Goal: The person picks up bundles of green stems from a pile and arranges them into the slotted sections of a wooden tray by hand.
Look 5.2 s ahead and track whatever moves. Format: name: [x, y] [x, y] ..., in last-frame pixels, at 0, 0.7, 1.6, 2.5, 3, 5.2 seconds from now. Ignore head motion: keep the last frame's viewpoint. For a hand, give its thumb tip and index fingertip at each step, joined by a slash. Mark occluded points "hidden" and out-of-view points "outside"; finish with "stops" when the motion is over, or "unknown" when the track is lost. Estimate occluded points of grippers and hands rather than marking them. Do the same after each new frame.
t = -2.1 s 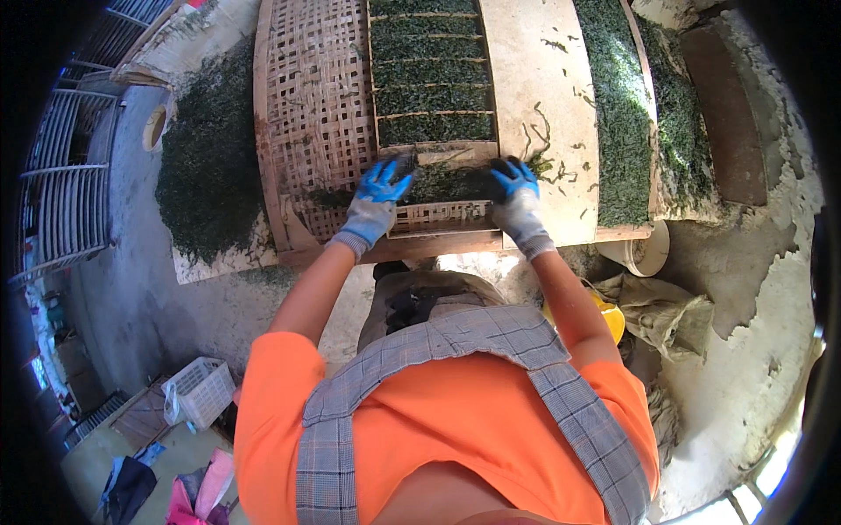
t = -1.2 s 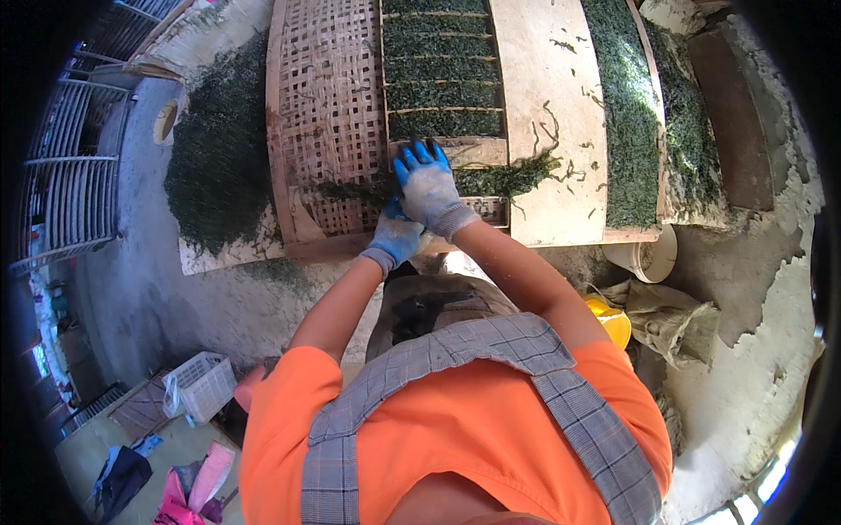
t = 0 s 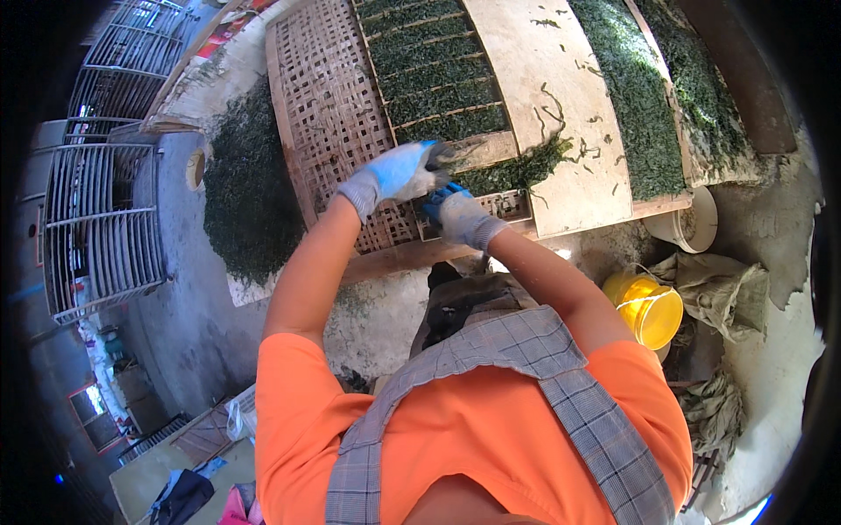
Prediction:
bundle of green stems: [484, 179] [471, 183] [472, 181] [469, 186] [453, 190] hidden
left hand: [430, 178]/[434, 171] [453, 225]/[452, 196] [472, 212]/[469, 192] [436, 225]/[444, 197] [466, 220]/[459, 193] [137, 221]/[110, 203]
right hand: [440, 223]/[425, 211] [489, 210]/[478, 184] [522, 157]/[516, 141] [495, 199]/[494, 183] [442, 179]/[437, 161] [98, 207]/[97, 195]

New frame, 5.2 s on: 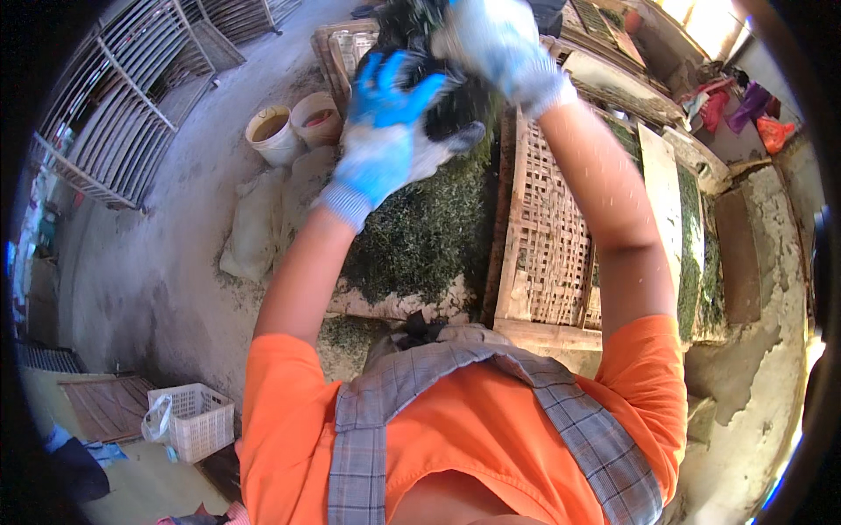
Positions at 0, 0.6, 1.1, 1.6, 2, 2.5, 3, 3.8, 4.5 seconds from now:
bundle of green stems: [427, 52] [401, 90] [409, 176] [391, 43] [396, 146] [402, 175] [401, 190] [371, 70] outside
left hand: [466, 121]/[454, 57] [386, 130]/[395, 126] [407, 162]/[419, 162] outside [377, 146]/[394, 138] [398, 175]/[408, 166] [394, 162]/[406, 165] [367, 46]/[380, 54] outside
right hand: [440, 33]/[443, 24] [417, 66]/[426, 60] [444, 245]/[429, 213] [431, 255]/[439, 237] [423, 149]/[416, 139] [430, 253]/[424, 224] [408, 254]/[407, 213] [441, 277]/[441, 266] [428, 285]/[420, 259]

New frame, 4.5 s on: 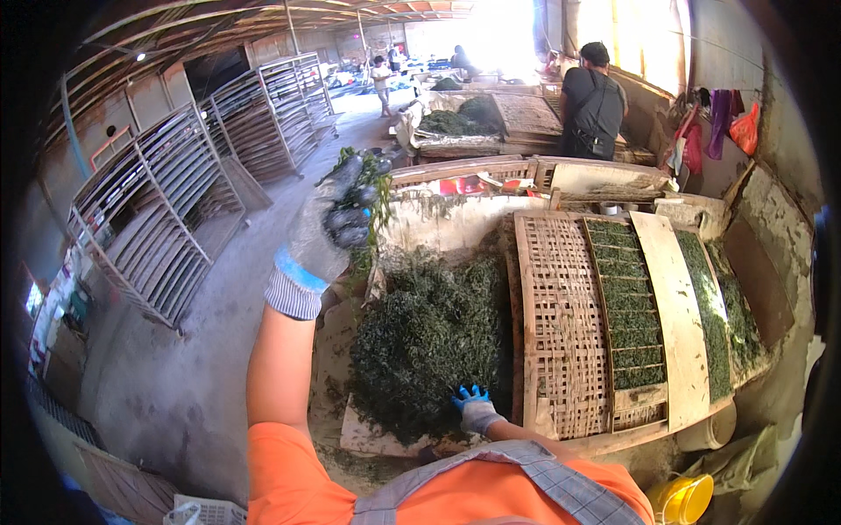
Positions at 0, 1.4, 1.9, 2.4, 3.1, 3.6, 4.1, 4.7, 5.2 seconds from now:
bundle of green stems: [368, 194] [429, 286] [435, 328] [412, 235] [379, 238] [395, 310] [412, 321] [614, 419] [647, 416]
left hand: [355, 169]/[375, 168] [432, 325]/[445, 312] [429, 311]/[443, 308] [403, 185]/[429, 191] [356, 186]/[381, 184] [389, 284]/[401, 278] [394, 297]/[408, 302] [599, 435]/[601, 437] [593, 433]/[591, 431]
right hand: [462, 423]/[453, 399] [435, 253]/[428, 254] [446, 380]/[432, 339] [415, 295]/[407, 269] [451, 292]/[440, 256] [439, 347]/[430, 345] [504, 379]/[497, 366] [631, 398]/[614, 384] [677, 395]/[671, 394]

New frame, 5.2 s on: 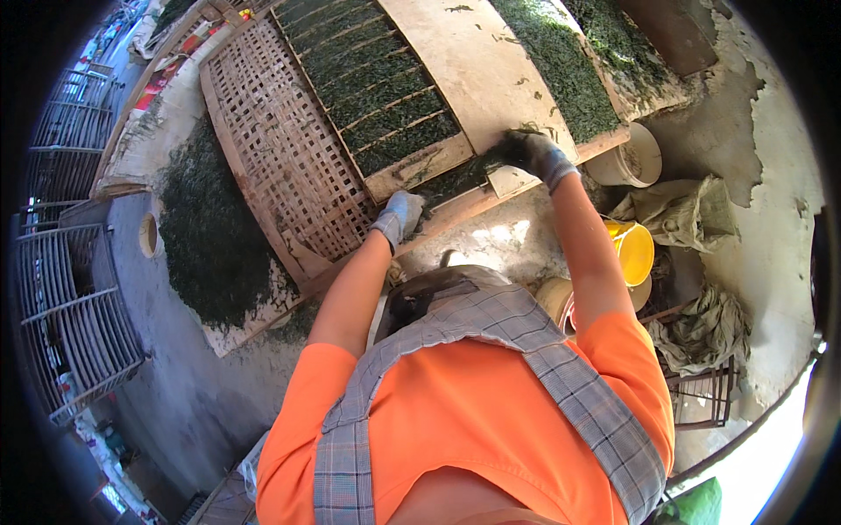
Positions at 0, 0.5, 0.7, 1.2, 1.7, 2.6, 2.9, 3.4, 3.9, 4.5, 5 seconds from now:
bundle of green stems: [460, 179] [403, 212] [409, 210] [431, 212] [493, 200] [415, 212] [395, 206] hidden hidden hidden hidden
bundle of green stems: hidden hidden hidden hidden [198, 141] [128, 169] [296, 122] [424, 189] [419, 198] [423, 200] [429, 194]
left hand: [408, 220]/[407, 218] [351, 223]/[353, 225] [375, 241]/[369, 229] [251, 180]/[247, 174] [195, 150]/[200, 147] [126, 172]/[121, 154] [279, 138]/[274, 102] [393, 220]/[379, 184] [430, 235]/[424, 207] [461, 208]/[457, 188] [419, 226]/[414, 201]
right hand: [500, 136]/[492, 136] [445, 189]/[436, 185] [447, 191]/[438, 185] [431, 217]/[440, 210] [456, 223]/[470, 215] [419, 216]/[433, 209] [385, 156]/[369, 140] [467, 174]/[452, 158] [446, 212]/[430, 193] [500, 155]/[495, 142] [459, 193]/[445, 182]

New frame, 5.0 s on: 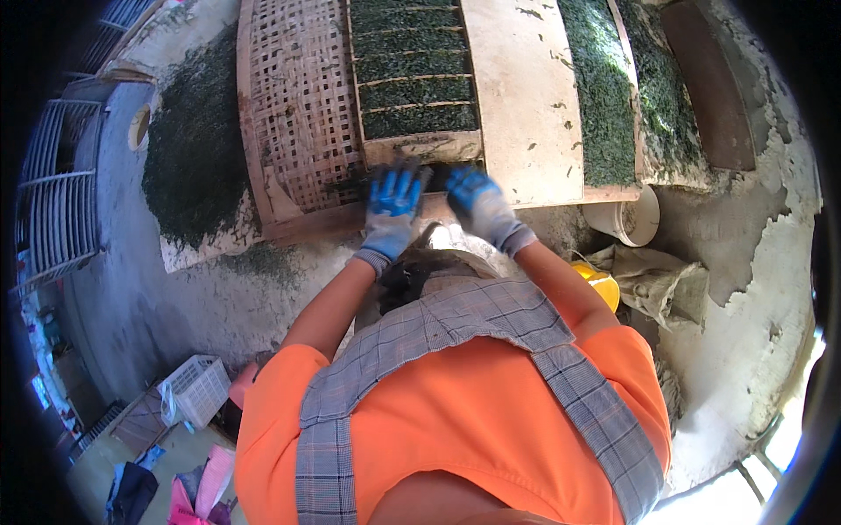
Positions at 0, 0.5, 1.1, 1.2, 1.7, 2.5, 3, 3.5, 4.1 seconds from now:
slotted wooden frame: [414, 74] [414, 74] [414, 74] [414, 74] [414, 74] [414, 74] [403, 45] [402, 27] [393, 31]
wooden pressing block with handle: [423, 148] [423, 148] [423, 148] [418, 150] [414, 167] [522, 109] [528, 113] stops
bundle of green stems: [434, 179] [426, 183] [407, 181] [401, 183] [422, 183] [422, 183] [422, 183] hidden hidden
left hand: [410, 205]/[416, 178] [426, 209]/[411, 189] [429, 222]/[421, 195] [415, 228]/[412, 196] [367, 198]/[356, 185] [406, 185]/[427, 191] [411, 198]/[403, 204] [389, 230]/[403, 220] [333, 220]/[352, 210]
right hand: [462, 190]/[454, 174] [361, 179]/[354, 161] [404, 186]/[395, 180] [417, 172]/[415, 169] [440, 172]/[434, 163] [533, 122]/[536, 114] [478, 207]/[469, 200] [461, 187]/[453, 152] [415, 162]/[393, 143]

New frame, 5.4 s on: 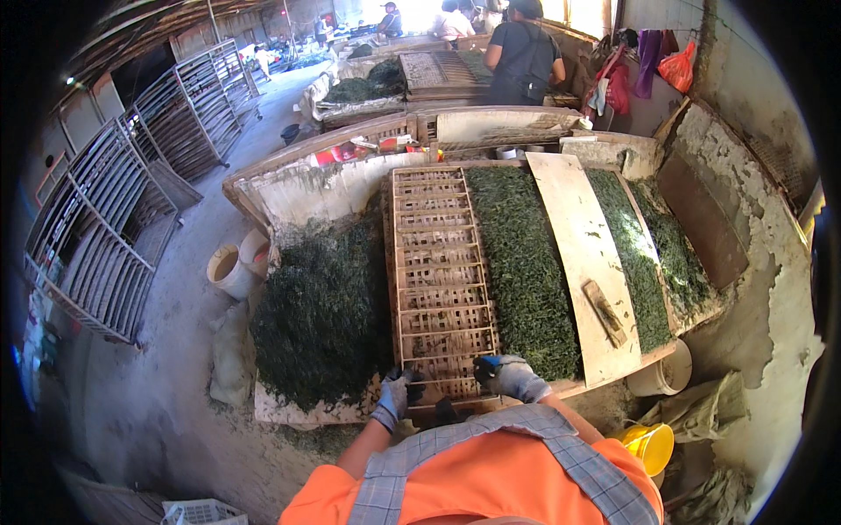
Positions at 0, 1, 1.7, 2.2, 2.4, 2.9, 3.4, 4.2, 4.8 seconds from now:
slotted wooden frame: [440, 278] [445, 275] [442, 274] [446, 275] [450, 275] [449, 281] [448, 263] [445, 248] [445, 248]
left hand: [409, 368]/[412, 367] [412, 366]/[415, 363] [409, 371]/[407, 368] [407, 374]/[413, 368] [418, 373]/[420, 367] [404, 362]/[403, 356] [427, 290]/[418, 275] [422, 291]/[410, 273] [420, 295]/[408, 275]
right hand: [479, 376]/[479, 363] [469, 377]/[464, 347] [471, 376]/[465, 350] [483, 375]/[473, 351] [487, 365]/[475, 348] [489, 371]/[474, 347] [484, 366]/[475, 344] [482, 162]/[485, 160] [491, 170]/[489, 164]

